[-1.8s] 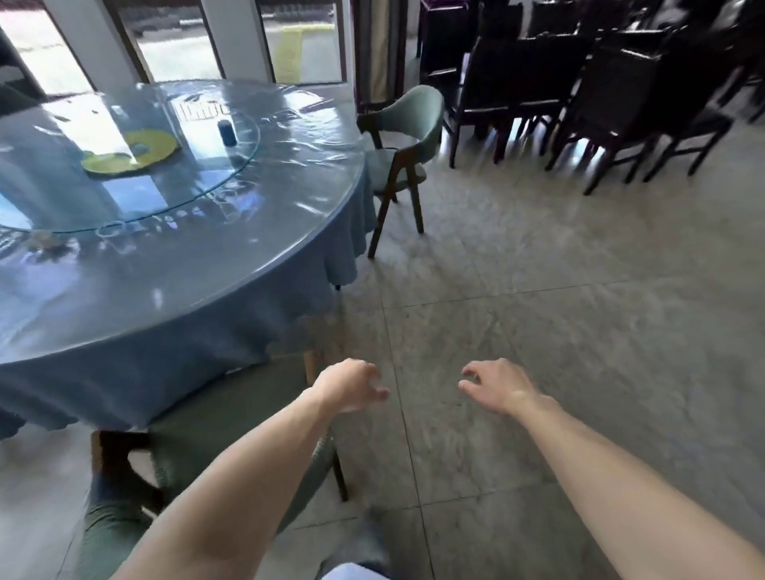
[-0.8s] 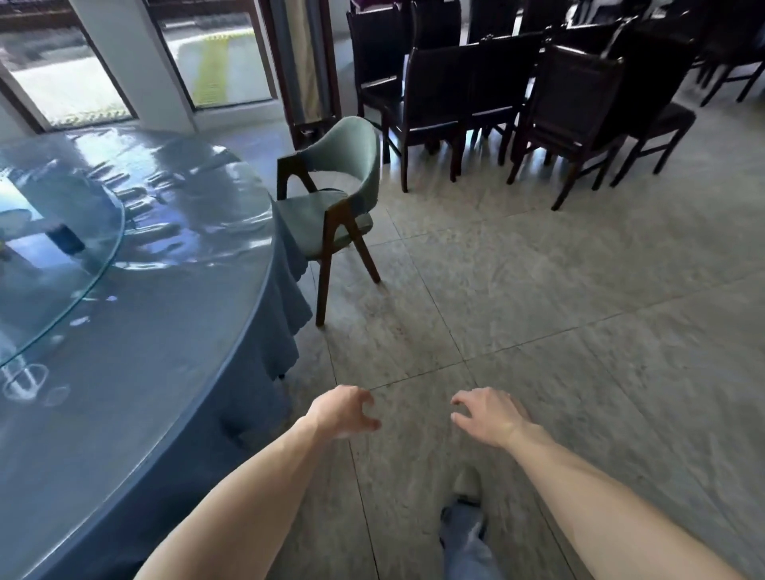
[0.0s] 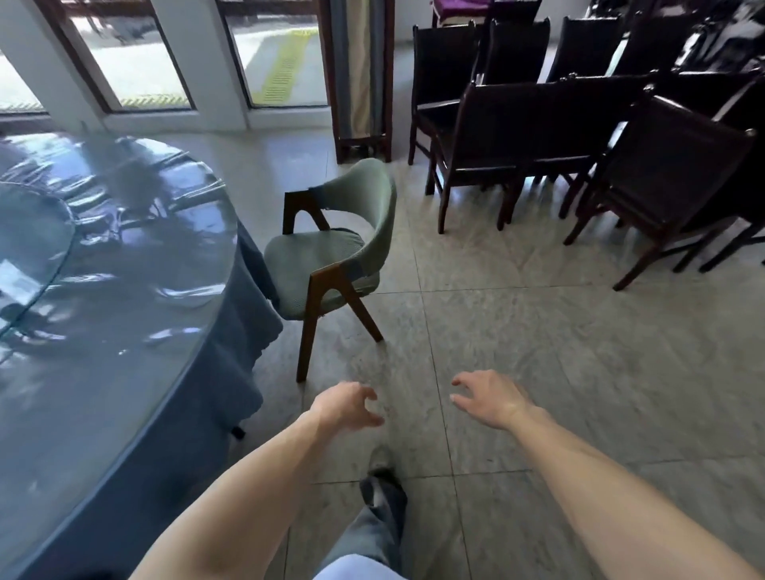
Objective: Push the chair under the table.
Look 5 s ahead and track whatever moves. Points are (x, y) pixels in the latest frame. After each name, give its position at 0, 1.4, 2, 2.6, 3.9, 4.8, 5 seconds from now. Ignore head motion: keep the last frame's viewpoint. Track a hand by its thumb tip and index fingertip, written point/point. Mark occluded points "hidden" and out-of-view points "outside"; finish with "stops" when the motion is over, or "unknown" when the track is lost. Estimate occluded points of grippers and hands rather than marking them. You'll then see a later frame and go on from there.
green armchair with wooden legs: (335, 245) (335, 245) (337, 236) (345, 227) (296, 216) (254, 201) (252, 186)
left hand: (386, 420)/(376, 395) (407, 180)/(391, 188) (396, 187)/(373, 191) (395, 182)/(381, 202) (330, 198)/(319, 211) (282, 212)/(267, 223) (273, 189)/(265, 202)
right hand: (451, 392)/(453, 379) (432, 165)/(425, 162) (388, 169)/(362, 169) (392, 172)/(375, 184) (327, 191)/(315, 196) (274, 189)/(260, 197) (268, 171)/(256, 178)

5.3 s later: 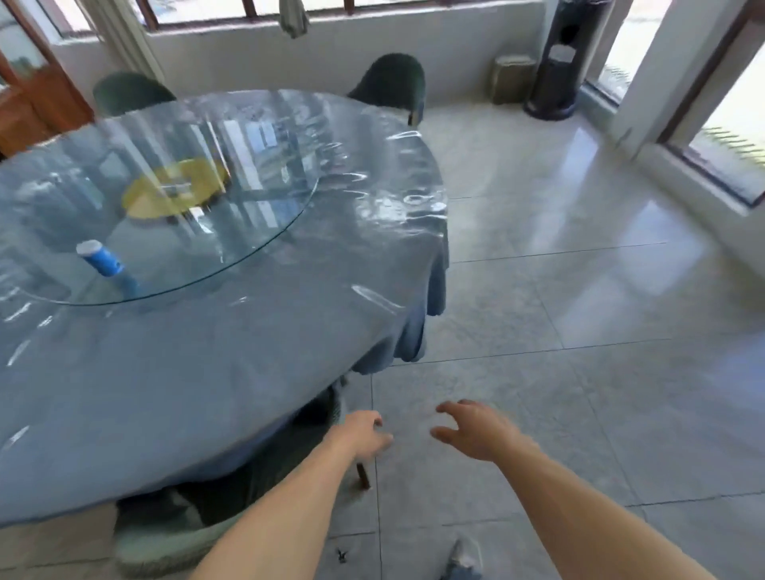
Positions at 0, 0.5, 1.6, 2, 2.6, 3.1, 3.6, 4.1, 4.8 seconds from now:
left hand: (399, 432)/(386, 419) (499, 310)/(481, 304) (488, 160)/(479, 165) (513, 121)/(501, 130) (497, 94)/(486, 104) (481, 71)/(472, 80) (477, 53)/(468, 62) (443, 42)/(436, 49) (396, 55)/(390, 65)
right hand: (439, 422)/(447, 402) (545, 310)/(550, 307) (510, 153)/(510, 156) (536, 114)/(535, 118) (520, 91)/(519, 95) (501, 69)/(501, 75) (497, 51)/(495, 55) (464, 44)/(461, 48) (399, 46)/(389, 49)

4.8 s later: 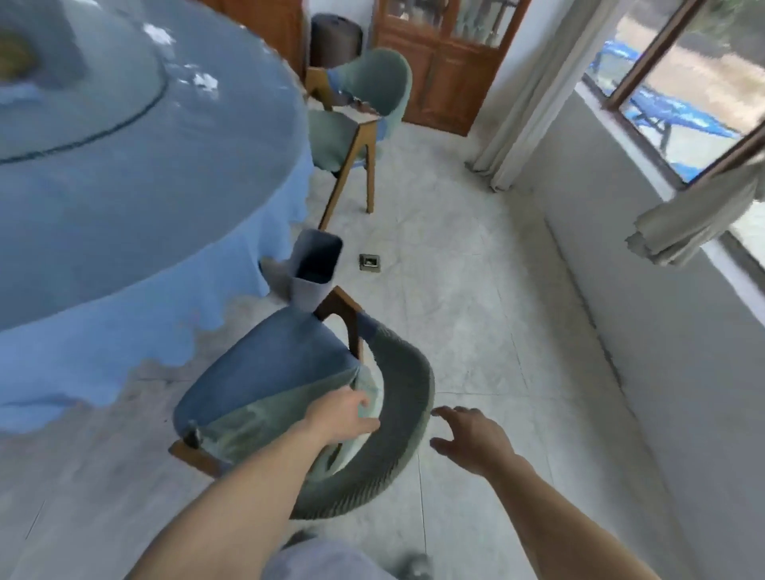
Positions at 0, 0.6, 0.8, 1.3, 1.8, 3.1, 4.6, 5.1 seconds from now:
green armchair with blue seat: (305, 401) (305, 401) (315, 403) (320, 404) (286, 374) (197, 308) hidden hidden
left hand: (377, 421)/(364, 404) (395, 442)/(366, 443) (403, 451)/(372, 459) (407, 468)/(373, 461) (340, 429)/(314, 420) (233, 272)/(224, 276) (453, 128)/(442, 131) (454, 98)/(444, 103)
right hand: (429, 437)/(428, 403) (453, 418)/(416, 386) (446, 428)/(415, 399) (423, 429)/(401, 410) (368, 388)/(350, 376) (269, 239)/(265, 236) (486, 132)/(485, 135) (480, 99)/(479, 103)

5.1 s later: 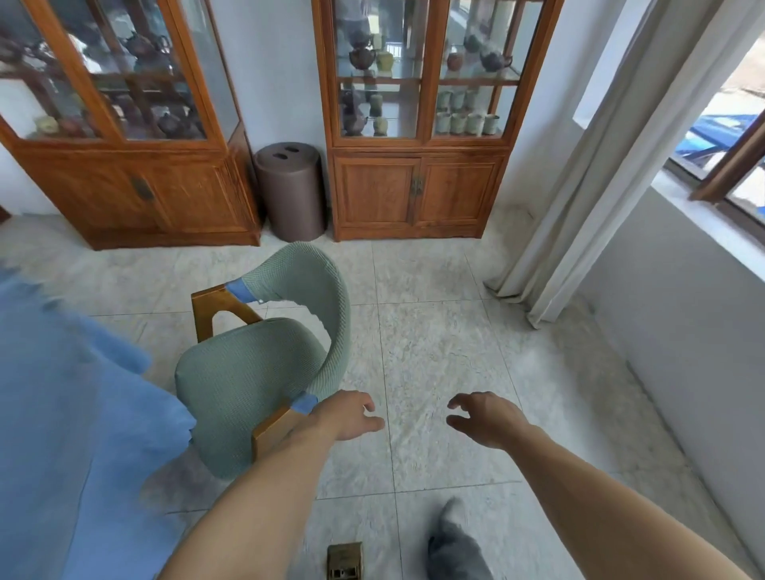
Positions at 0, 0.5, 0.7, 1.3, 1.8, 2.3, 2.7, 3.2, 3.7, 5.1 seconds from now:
green armchair with wooden legs: (265, 359) (265, 359) (265, 359) (265, 359) (265, 359) (265, 359) (277, 351) (279, 346) (214, 367) (131, 322)
left hand: (385, 423)/(372, 410) (420, 310)/(404, 309) (425, 289)/(409, 288) (365, 238)/(354, 239) (309, 257)/(297, 263) (344, 280)/(324, 301) (354, 277)/(331, 294) (339, 285)/(324, 297) (271, 319)/(254, 333) (145, 260)/(137, 276)
right hand: (447, 414)/(449, 401) (464, 296)/(462, 290) (460, 274)/(457, 269) (405, 223)/(401, 221) (325, 219)/(316, 221) (326, 247)/(306, 260) (331, 251)/(313, 260) (327, 267)/(315, 275) (262, 303)/(246, 310) (140, 225)/(131, 231)

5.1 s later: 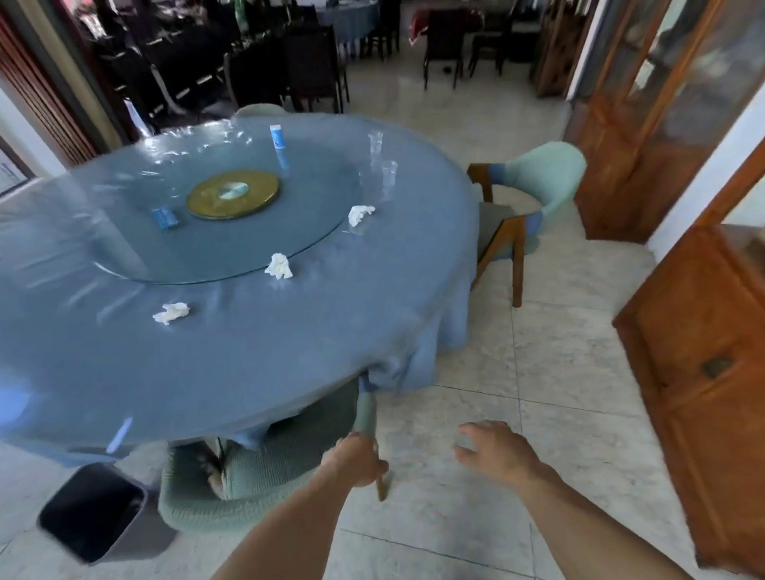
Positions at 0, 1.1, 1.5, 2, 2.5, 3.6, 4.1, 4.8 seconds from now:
green armchair with wooden legs: (524, 203) (524, 203) (524, 203) (524, 203) (524, 203) (519, 190) (519, 191) (505, 195)
left hand: (396, 457)/(384, 445) (536, 261)/(522, 258) (574, 228)/(561, 228) (613, 187)/(597, 189) (591, 157)/(577, 164) (560, 143)/(549, 161) (580, 154)/(566, 168) (557, 167)/(546, 170)
right hand: (459, 441)/(465, 423) (582, 260)/(585, 261) (611, 228)/(613, 229) (648, 187)/(648, 190) (619, 150)/(619, 152) (561, 137)/(540, 140) (575, 153)/(557, 157) (543, 159)/(538, 164)

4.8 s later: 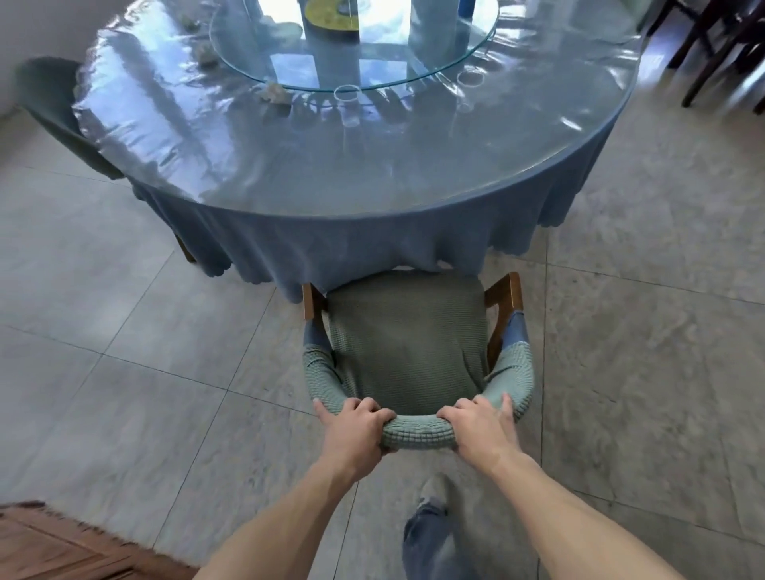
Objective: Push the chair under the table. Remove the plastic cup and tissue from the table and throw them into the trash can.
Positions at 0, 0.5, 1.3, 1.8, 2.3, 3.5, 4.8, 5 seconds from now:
green armchair with wooden legs: (414, 356) (408, 287) (404, 259) (411, 260) stops
clear plastic cup: (348, 104) (348, 104) (348, 104) (348, 104) (348, 104) (351, 101) (315, 158) (315, 165)
clear plastic cup: (469, 86) (469, 86) (469, 86) (469, 86) (469, 86) (465, 87) (386, 142) (369, 157)
left hand: (394, 439)/(395, 410) (393, 311)/(392, 297) (388, 272)/(375, 252) (433, 240)/(420, 239) (420, 187)/(408, 188) (367, 102)/(341, 82) (330, 150)/(304, 143) (330, 153)/(302, 147)
right hand: (455, 428)/(440, 410) (447, 298)/(431, 293) (428, 264)/(423, 244) (514, 219)/(514, 218) (500, 168)/(502, 170) (457, 99)/(465, 73) (389, 154)/(375, 133) (371, 170)/(356, 147)

